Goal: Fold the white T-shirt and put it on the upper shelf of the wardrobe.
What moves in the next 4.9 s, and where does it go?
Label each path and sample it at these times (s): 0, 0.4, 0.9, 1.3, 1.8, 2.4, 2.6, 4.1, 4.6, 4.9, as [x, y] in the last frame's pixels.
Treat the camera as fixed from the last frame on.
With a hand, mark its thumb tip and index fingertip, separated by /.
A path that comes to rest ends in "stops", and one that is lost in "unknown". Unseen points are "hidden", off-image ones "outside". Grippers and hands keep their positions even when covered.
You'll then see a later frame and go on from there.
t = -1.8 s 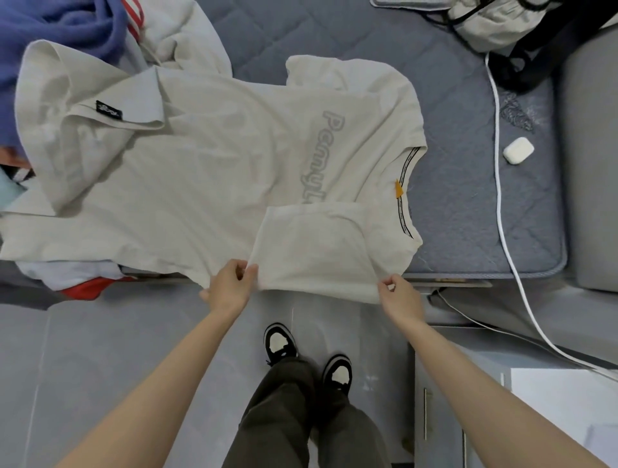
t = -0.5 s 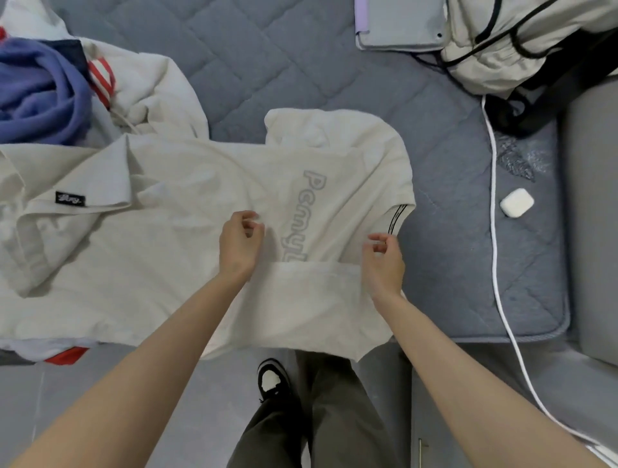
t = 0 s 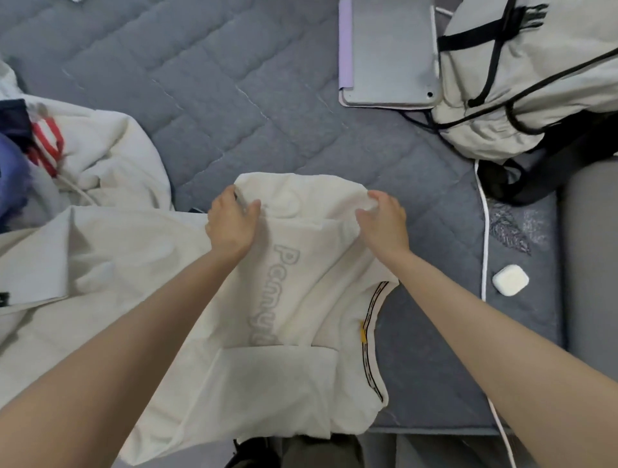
white printed T-shirt: [227, 314] [224, 311] [219, 314] [217, 313] [209, 304] [211, 312] [213, 313] [165, 301] [222, 320] [222, 320]
left hand: [255, 198]/[238, 193] [251, 170]/[250, 180] [215, 189]/[233, 187] [235, 153]/[238, 163] [268, 130]/[265, 134] [283, 170]/[287, 181] [280, 175]/[282, 189] [214, 315]/[226, 293] outside outside
right hand: [360, 209]/[371, 192] [351, 178]/[348, 179] [313, 195]/[308, 202] [300, 165]/[303, 163] [360, 88]/[355, 77] [347, 172]/[356, 184] [349, 201]/[353, 224] [345, 323]/[342, 314] [142, 305]/[132, 299] outside/[23, 315]

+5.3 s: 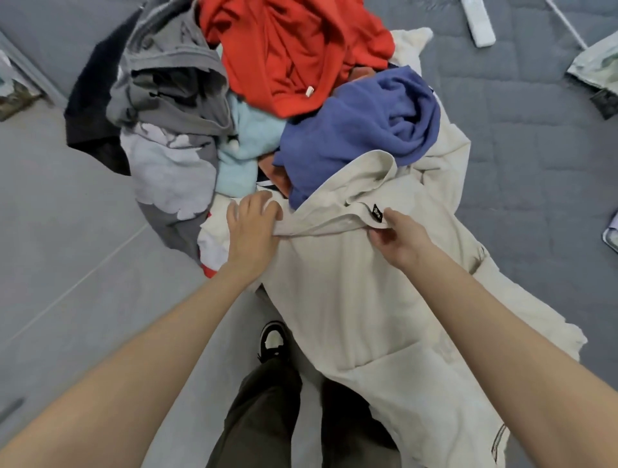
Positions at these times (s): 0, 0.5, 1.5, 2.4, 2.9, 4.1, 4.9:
white printed T-shirt: [367, 314] [388, 299] [407, 321] [409, 317] [406, 328] [407, 332] [431, 334]
left hand: [268, 230]/[273, 214] [320, 271]/[327, 259] [339, 356]/[301, 334] [339, 340]/[315, 318] [412, 266]/[400, 245] [375, 261]/[362, 268] [424, 383]/[423, 336]
right hand: [380, 212]/[377, 211] [467, 221]/[463, 215] [432, 275]/[433, 282] [463, 282]/[466, 291] [500, 264]/[504, 257] [422, 219]/[410, 205] [528, 298]/[504, 274]

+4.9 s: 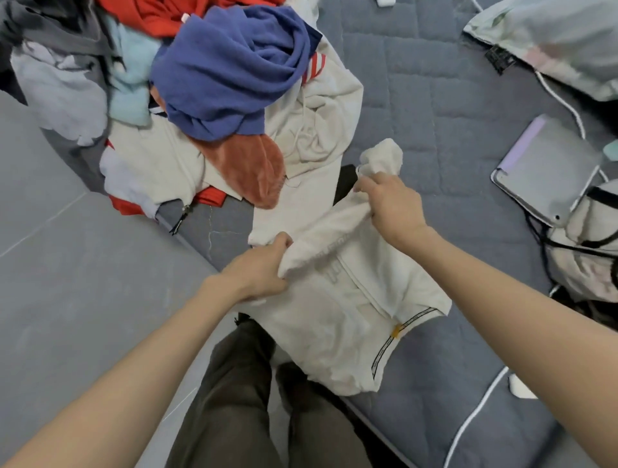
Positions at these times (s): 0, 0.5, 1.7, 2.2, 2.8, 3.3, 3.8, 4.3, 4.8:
white printed T-shirt: [348, 280] [361, 296] [372, 303] [371, 310] [371, 334] [372, 374] [385, 291] [385, 290] [369, 296]
left hand: [284, 281]/[289, 243] [370, 377]/[389, 320] [349, 278]/[340, 273] [344, 276]/[335, 262] [339, 301]/[340, 285] [367, 265]/[353, 268] [353, 249]/[352, 249] [338, 258]/[332, 253] [303, 269]/[303, 259]
right hand: [381, 204]/[363, 185] [441, 288]/[426, 268] [393, 323]/[392, 325] [398, 331]/[393, 322] [398, 379]/[417, 335] [438, 363]/[455, 379] [418, 326]/[429, 328] [409, 318]/[424, 324] [382, 359]/[395, 360]

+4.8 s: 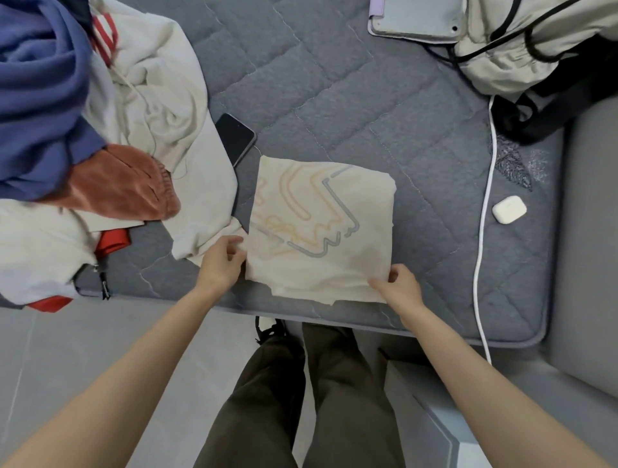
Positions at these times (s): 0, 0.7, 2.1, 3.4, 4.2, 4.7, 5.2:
left hand: [244, 247]/[241, 237] [292, 201]/[270, 200] unknown
right hand: [368, 274]/[380, 267] [348, 216]/[364, 222] unknown

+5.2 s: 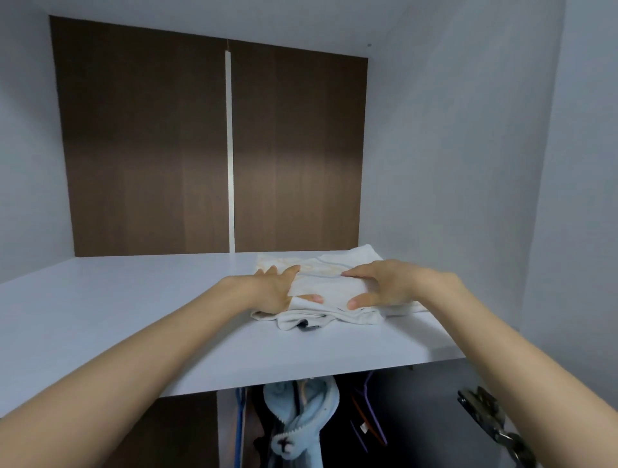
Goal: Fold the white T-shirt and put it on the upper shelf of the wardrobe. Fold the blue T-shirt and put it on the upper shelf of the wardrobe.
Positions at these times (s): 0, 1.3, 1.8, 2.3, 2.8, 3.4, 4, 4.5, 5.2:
white printed T-shirt: [330, 288] [349, 277] [349, 277] hidden hidden hidden hidden hidden hidden
left hand: [276, 298]/[297, 263] [351, 342]/[347, 284] unknown
right hand: [342, 305]/[339, 271] [441, 334]/[424, 298] unknown

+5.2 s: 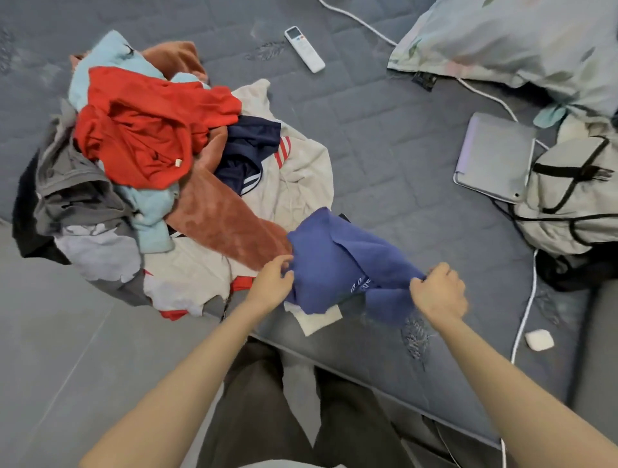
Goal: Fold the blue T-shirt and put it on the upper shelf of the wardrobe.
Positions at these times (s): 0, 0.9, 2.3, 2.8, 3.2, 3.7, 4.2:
blue T-shirt: [348, 265] [351, 270] [401, 84] [379, 205] [358, 275] [361, 299] [361, 299]
left hand: [289, 273]/[291, 258] [326, 261]/[317, 265] outside [320, 223]/[314, 252] [302, 351]/[289, 375] [313, 362]/[308, 369] [283, 276]/[282, 266]
right hand: [421, 278]/[436, 275] [388, 269]/[386, 270] outside [520, 298]/[519, 292] [432, 401]/[433, 403] [412, 402]/[406, 388] [391, 302]/[381, 297]

